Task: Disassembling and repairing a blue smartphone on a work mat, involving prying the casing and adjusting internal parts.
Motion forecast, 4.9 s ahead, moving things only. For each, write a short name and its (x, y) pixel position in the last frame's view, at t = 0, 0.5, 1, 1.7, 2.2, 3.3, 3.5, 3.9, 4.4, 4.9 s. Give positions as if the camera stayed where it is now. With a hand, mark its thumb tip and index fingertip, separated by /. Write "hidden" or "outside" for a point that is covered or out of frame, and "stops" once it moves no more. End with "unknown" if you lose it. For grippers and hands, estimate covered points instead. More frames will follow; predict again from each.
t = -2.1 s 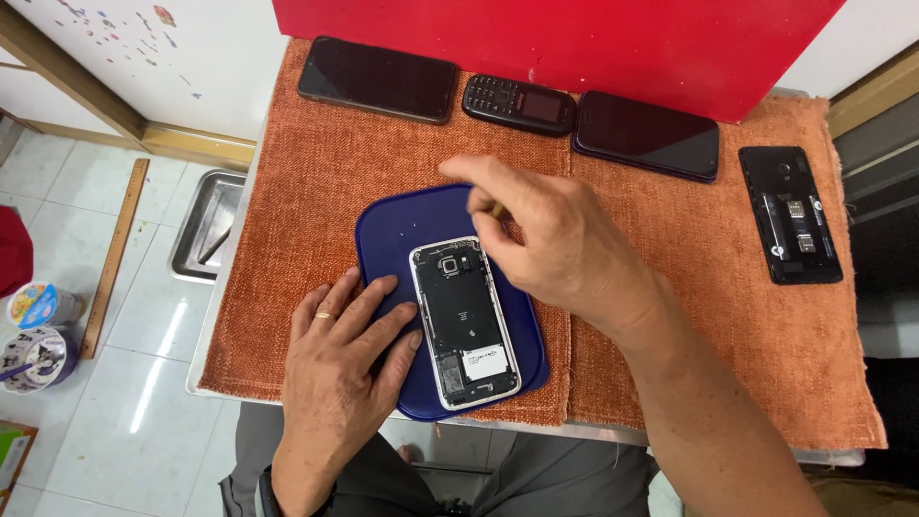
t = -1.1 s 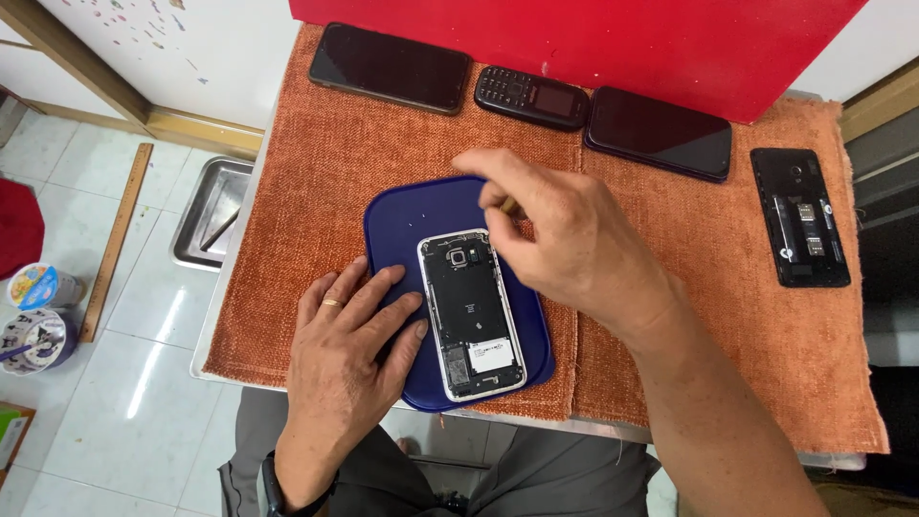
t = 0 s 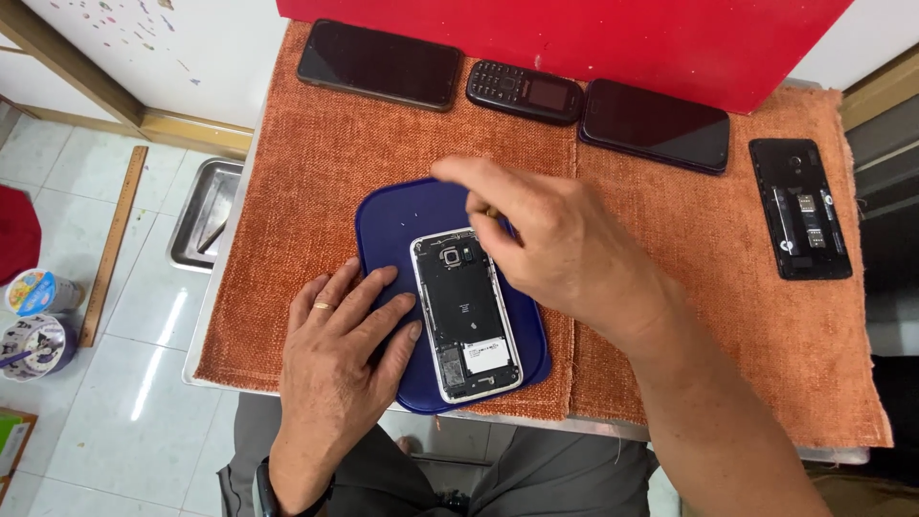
left hand: (418, 332)/(407, 302) (418, 332)/(408, 304) (425, 341)/(421, 295) (400, 339)/(402, 292) (403, 336)/(404, 293) (428, 335)/(428, 298) stops
right hand: (478, 210)/(440, 167) (490, 201)/(460, 155) (483, 208)/(439, 151) (486, 191)/(447, 148) (481, 183)/(455, 140) (483, 213)/(443, 189) (481, 206)/(453, 172) (477, 189)/(457, 167) (483, 196)/(452, 155) (483, 217)/(453, 159)

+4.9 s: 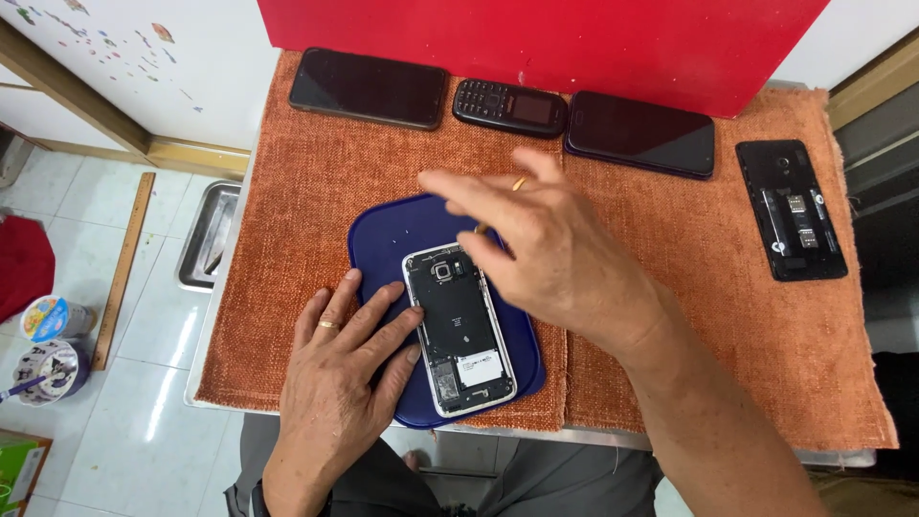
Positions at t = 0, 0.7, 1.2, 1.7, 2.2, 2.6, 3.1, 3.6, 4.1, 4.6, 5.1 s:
left hand: (418, 353)/(415, 316) (410, 355)/(421, 324) (411, 355)/(421, 326) (413, 358)/(424, 333) (410, 357)/(422, 339) (419, 363)/(422, 324) (445, 396)/(422, 339) (434, 390)/(420, 342) stops
right hand: (467, 234)/(432, 180) (480, 234)/(426, 178) (478, 215)/(442, 170) (476, 221)/(429, 184) (474, 221)/(435, 188) (470, 229)/(425, 185) (458, 197)/(453, 207) (457, 209)/(449, 197) (470, 227)/(415, 214) (454, 221)/(424, 207) (476, 226)/(418, 215)

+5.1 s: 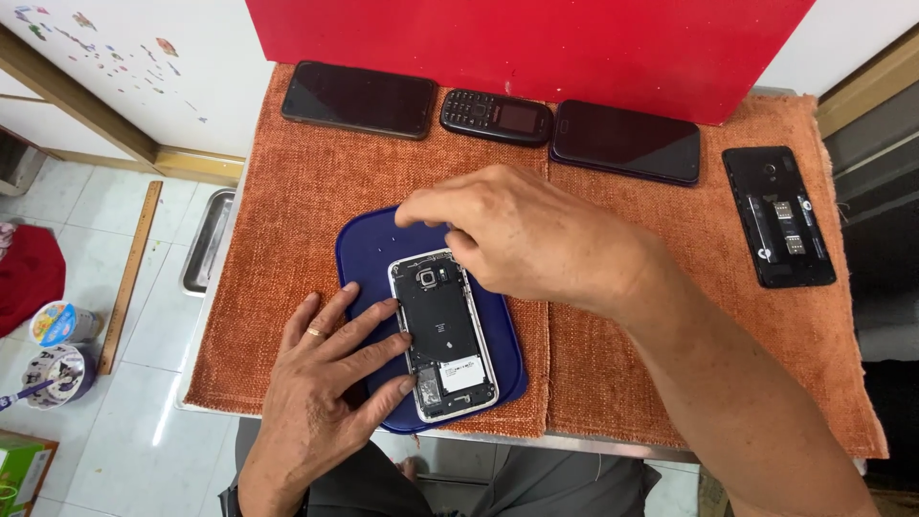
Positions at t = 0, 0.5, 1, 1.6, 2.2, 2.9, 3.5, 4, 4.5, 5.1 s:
right hand: (461, 233)/(404, 222) (447, 225)/(429, 219) (460, 240)/(396, 227) (458, 230)/(389, 217) (448, 225)/(393, 212) (449, 226)/(401, 204) (439, 222)/(389, 202) (444, 214)/(398, 193) (427, 226)/(399, 208) (433, 217)/(397, 202)

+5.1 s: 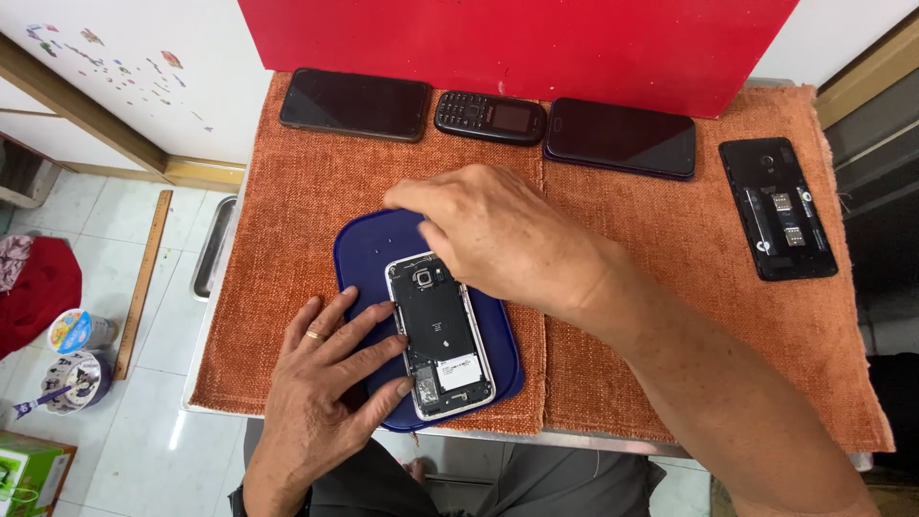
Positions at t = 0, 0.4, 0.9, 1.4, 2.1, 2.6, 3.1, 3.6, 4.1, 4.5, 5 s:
left hand: (418, 392)/(407, 347) (417, 391)/(407, 348) (417, 390)/(406, 349) (418, 391)/(406, 348) (417, 390)/(405, 347) (417, 389)/(404, 347) (417, 391)/(403, 347) (415, 390)/(402, 346) (416, 389)/(402, 345) (412, 390)/(399, 344) (418, 260)/(416, 217)
right hand: (430, 218)/(395, 204) (442, 230)/(387, 213) (437, 229)/(384, 216) (428, 222)/(385, 210) (431, 220)/(385, 211) (431, 220)/(388, 211) (429, 217)/(387, 212) (431, 216)/(387, 214) (430, 215)/(388, 215) (426, 212)/(386, 208) (428, 199)/(375, 168)

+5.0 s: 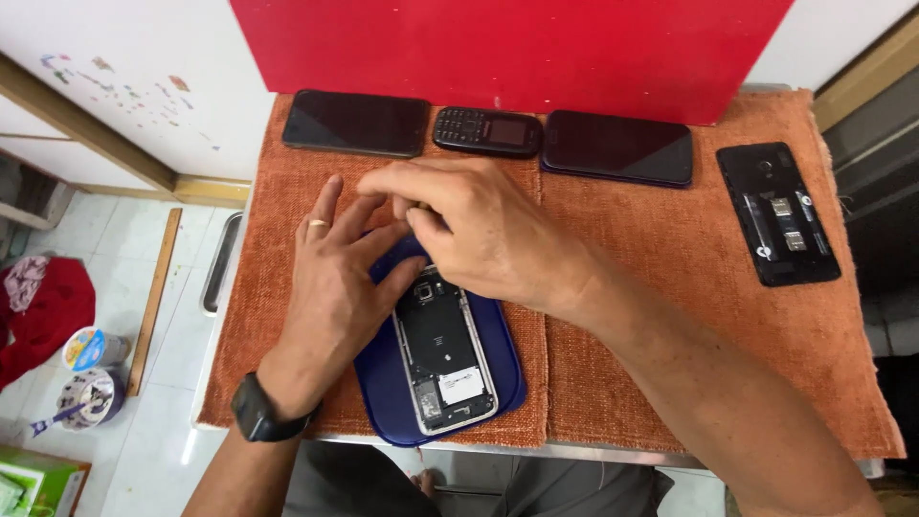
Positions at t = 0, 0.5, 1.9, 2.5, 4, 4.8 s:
small yellow screwdriver: (422, 207) (453, 208) (492, 263) (482, 262) (447, 253) hidden
left hand: (414, 271)/(410, 230) (365, 383)/(382, 340) (423, 378)/(415, 343) stops
right hand: (418, 212)/(365, 183) (451, 208)/(405, 183) (450, 250)/(473, 260) (451, 254)/(457, 251) (431, 256)/(407, 219) (431, 242)/(453, 259)

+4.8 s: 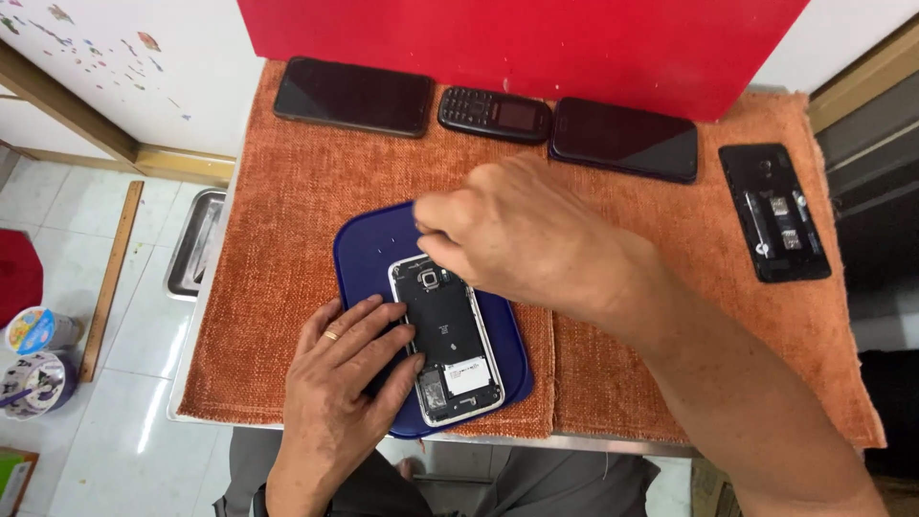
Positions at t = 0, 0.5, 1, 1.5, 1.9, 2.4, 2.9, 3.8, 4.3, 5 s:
right hand: (443, 229)/(467, 247) (447, 262)/(391, 250) (440, 244)/(449, 258) (453, 242)/(480, 257) (450, 255)/(416, 240) (442, 266)/(408, 244) (434, 232)/(461, 261) (453, 263)/(420, 263) (440, 255)/(449, 260) (437, 258)/(414, 251)

